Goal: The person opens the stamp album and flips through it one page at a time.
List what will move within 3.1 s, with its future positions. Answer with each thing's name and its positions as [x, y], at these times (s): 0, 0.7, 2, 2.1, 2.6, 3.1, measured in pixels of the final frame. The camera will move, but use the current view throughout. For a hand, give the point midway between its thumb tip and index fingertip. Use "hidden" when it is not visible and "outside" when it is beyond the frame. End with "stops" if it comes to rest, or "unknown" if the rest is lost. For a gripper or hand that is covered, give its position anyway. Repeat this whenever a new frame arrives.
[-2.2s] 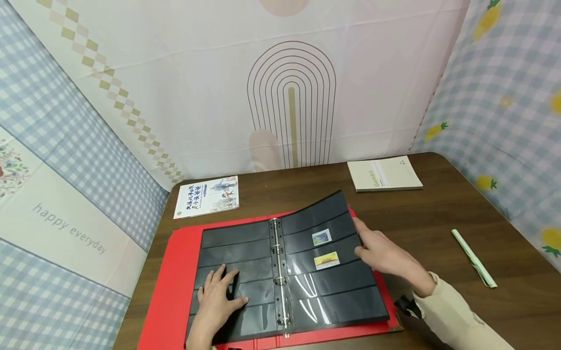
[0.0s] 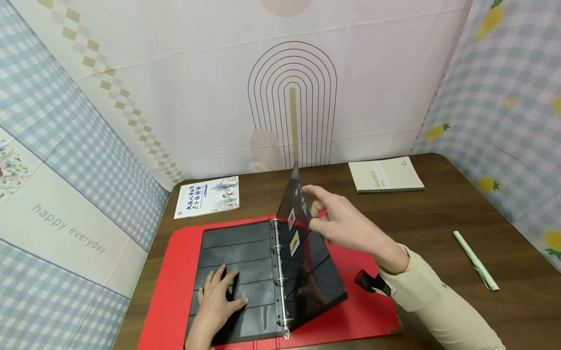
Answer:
black album page with two stamps: [305, 253] [295, 256] [267, 264] [265, 264] [246, 260] [232, 268]
right hand: [310, 205] [290, 206] [256, 217] [258, 219] [279, 218] [291, 211]

